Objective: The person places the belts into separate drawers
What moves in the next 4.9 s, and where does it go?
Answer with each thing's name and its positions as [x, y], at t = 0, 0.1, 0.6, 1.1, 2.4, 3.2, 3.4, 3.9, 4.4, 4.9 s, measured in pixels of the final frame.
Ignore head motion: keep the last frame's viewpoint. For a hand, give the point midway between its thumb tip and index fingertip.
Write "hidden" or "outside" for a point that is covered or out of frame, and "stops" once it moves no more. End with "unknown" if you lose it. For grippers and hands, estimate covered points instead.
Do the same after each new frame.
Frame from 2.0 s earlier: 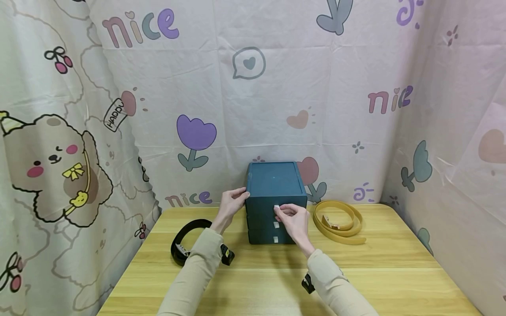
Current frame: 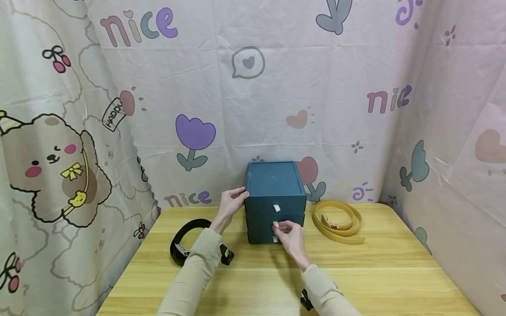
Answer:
teal middle drawer with white tab: [275, 222] [275, 222] [275, 224] [275, 225] [276, 230] [276, 233] [277, 234] [277, 236] stops
right hand: [269, 229] [269, 229] [269, 231] [269, 235] [270, 245] [272, 253] [272, 256] [273, 260] [274, 264] [274, 269]

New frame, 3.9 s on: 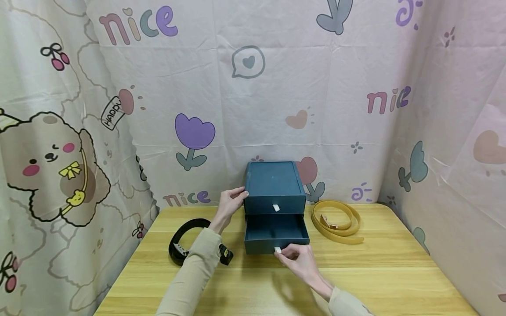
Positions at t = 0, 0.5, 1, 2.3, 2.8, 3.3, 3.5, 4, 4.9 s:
right hand: [273, 260] [273, 264] [274, 268] [274, 278] [275, 280] [276, 281] [276, 281] [286, 265] [325, 225]

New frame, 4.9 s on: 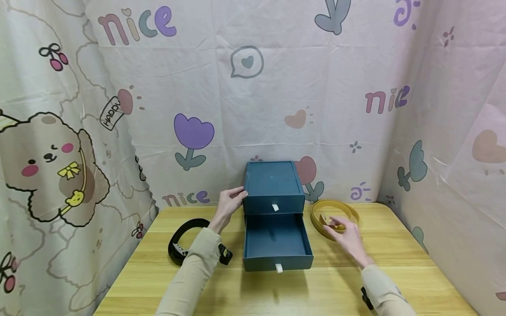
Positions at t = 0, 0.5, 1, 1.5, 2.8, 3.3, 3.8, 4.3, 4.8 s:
right hand: [324, 224] [328, 228] [329, 232] [333, 235] [337, 235] [338, 234] [336, 233] [340, 235] [349, 244]

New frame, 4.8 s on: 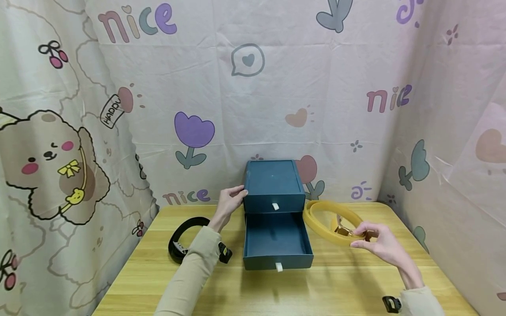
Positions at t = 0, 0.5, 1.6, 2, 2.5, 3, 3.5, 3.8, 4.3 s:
yellow coiled belt: [334, 223] [326, 232] [292, 236] [279, 237] [275, 231] stops
right hand: [349, 244] [345, 253] [313, 253] [297, 251] [286, 243] [282, 243] [282, 250] stops

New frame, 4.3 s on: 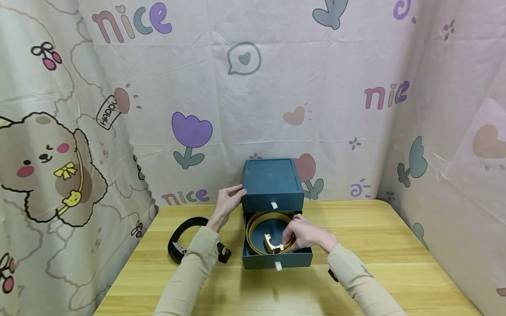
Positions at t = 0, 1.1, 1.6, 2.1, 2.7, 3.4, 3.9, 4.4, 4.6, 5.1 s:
right hand: [282, 253] [284, 247] [286, 239] [295, 229] [298, 241] [290, 267] [277, 274] [274, 279] stops

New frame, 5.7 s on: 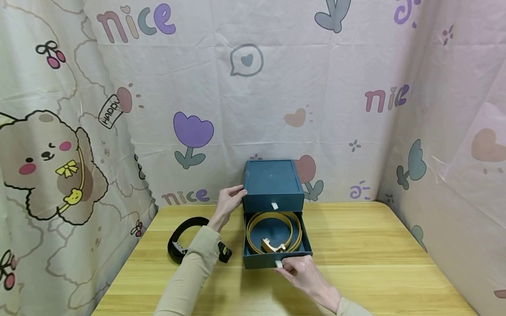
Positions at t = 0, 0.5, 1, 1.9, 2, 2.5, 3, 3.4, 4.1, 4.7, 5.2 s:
teal middle drawer with white tab: [277, 241] [277, 241] [276, 240] [275, 236] [275, 236] [274, 235] [274, 233] [274, 231] [274, 229] stops
right hand: [275, 276] [275, 273] [273, 270] [272, 264] [272, 264] [270, 258] [270, 252] [269, 249] [269, 243] [269, 239] [268, 236]

